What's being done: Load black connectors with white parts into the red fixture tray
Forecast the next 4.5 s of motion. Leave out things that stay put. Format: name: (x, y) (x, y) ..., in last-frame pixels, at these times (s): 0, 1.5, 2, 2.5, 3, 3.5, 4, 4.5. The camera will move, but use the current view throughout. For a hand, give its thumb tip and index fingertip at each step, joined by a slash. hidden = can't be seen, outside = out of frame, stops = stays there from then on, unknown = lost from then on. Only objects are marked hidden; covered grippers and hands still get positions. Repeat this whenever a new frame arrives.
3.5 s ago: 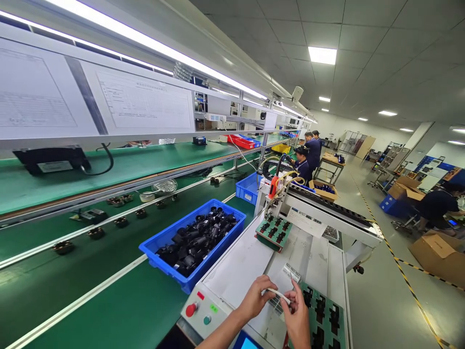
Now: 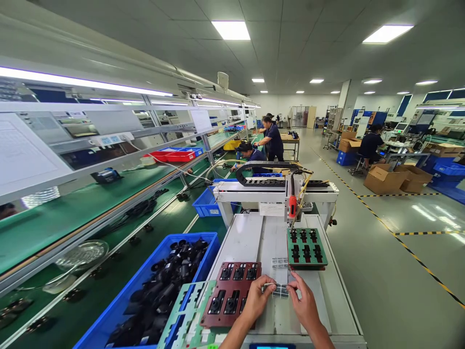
white label sheet: (280, 289) (272, 291) (268, 290) hidden hidden hidden hidden hidden
black connector: (245, 305) hidden hidden (242, 303) (232, 319) (235, 315) (234, 316) (227, 322)
left hand: (276, 283)/(275, 289) (266, 280)/(264, 291) (262, 292)/(264, 285) (221, 333)/(223, 325) (223, 340)/(235, 302) (241, 337)/(235, 302) (240, 337)/(233, 304) (230, 347)/(227, 307)
right hand: (291, 286)/(291, 272) (280, 282)/(287, 262) (266, 290)/(268, 267) (245, 293)/(249, 270) (250, 290)/(262, 261) (249, 311)/(266, 271) (246, 313)/(264, 272) (244, 325)/(250, 296)

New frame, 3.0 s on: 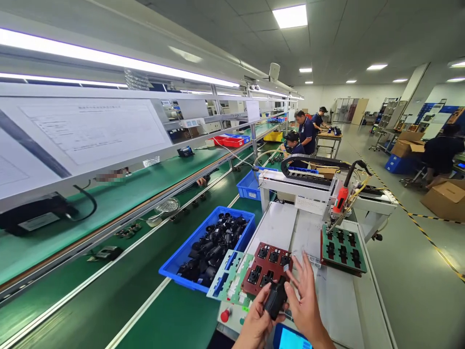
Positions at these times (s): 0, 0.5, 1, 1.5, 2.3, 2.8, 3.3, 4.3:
black connector: (267, 279) (267, 279) (267, 279) (267, 279) (266, 279) (260, 281) (260, 300) (261, 296)
left hand: (268, 314)/(275, 284) (286, 320)/(278, 285) (284, 320)/(277, 286) (278, 325)/(273, 287) (222, 257)/(214, 252) (250, 299)/(251, 286) unknown
right hand: (294, 280)/(306, 256) (296, 300)/(312, 268) (294, 301)/(311, 269) (290, 311)/(300, 287) (263, 284)/(265, 266) (267, 270)/(274, 252) (278, 281)/(287, 257) (267, 298)/(279, 267)

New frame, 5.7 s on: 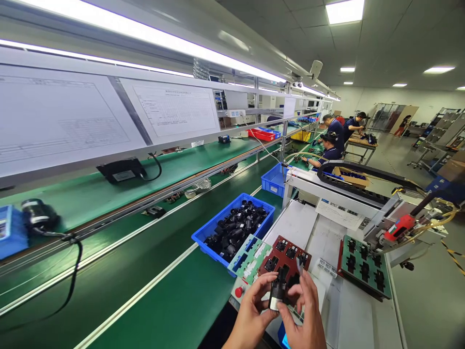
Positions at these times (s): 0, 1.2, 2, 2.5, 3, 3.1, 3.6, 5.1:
black connector: (271, 264) (270, 263) (276, 286) (277, 284) (280, 284) (281, 283) hidden hidden
black connector: (302, 258) (302, 258) (302, 258) (302, 258) (302, 258) (302, 258) (302, 262) (292, 288)
left hand: (282, 309)/(276, 279) (254, 272)/(253, 265) (279, 304)/(274, 275) (281, 302)/(276, 274) (282, 303)/(280, 277) (281, 295)/(280, 274) (267, 231)/(263, 227) (292, 303)/(289, 275)
right hand: (288, 299)/(304, 271) (276, 255)/(287, 241) (284, 288)/(291, 264) (281, 287)/(293, 259) (277, 289)/(294, 262) (273, 284)/(289, 259) (300, 261)/(306, 251) (296, 290)/(294, 304)

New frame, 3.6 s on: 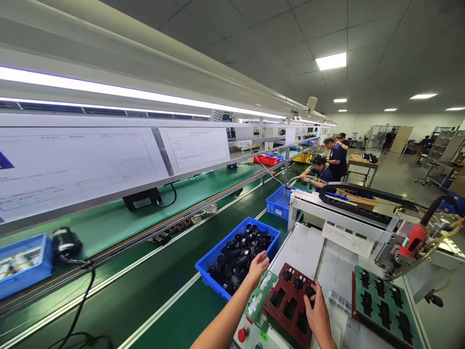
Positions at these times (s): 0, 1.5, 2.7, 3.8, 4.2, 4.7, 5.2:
white label sheet: hidden hidden (329, 337) (339, 348) (345, 346) (344, 343) (342, 339)
black connector: (310, 293) (300, 320) (254, 257) hidden hidden hidden hidden
left hand: (273, 257)/(269, 252) (302, 341)/(297, 306) (266, 257)/(258, 252) outside (341, 342)/outside (341, 344)/outside (336, 337)/outside
right hand: (308, 292)/(315, 279) (304, 324)/(304, 343) (315, 344)/(322, 330) outside outside outside/(352, 332) (344, 346)/(349, 327)

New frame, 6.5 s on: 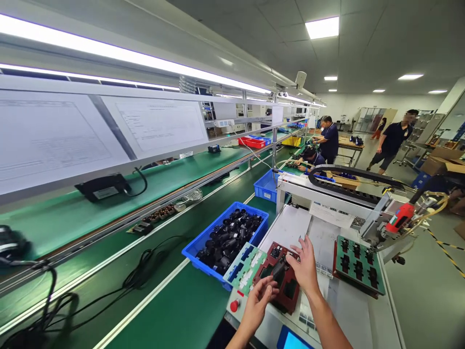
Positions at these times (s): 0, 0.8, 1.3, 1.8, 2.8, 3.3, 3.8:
black connector: (280, 269) (285, 292) (286, 293) (284, 295) hidden hidden hidden
black connector: (275, 252) (275, 252) (275, 252) (275, 252) (270, 260) (273, 288) (275, 287)
left hand: (271, 288)/(274, 281) (289, 309)/(286, 280) (291, 308)/(287, 280) (288, 312)/(285, 281) (257, 279)/(260, 271) (277, 304)/(272, 272) (280, 300)/(275, 275)
right hand: (290, 254)/(304, 237) (290, 293)/(299, 271) (290, 294)/(302, 269) (286, 299)/(300, 275) (278, 244)/(286, 236) (288, 277)/(286, 281) (280, 294)/(278, 301)

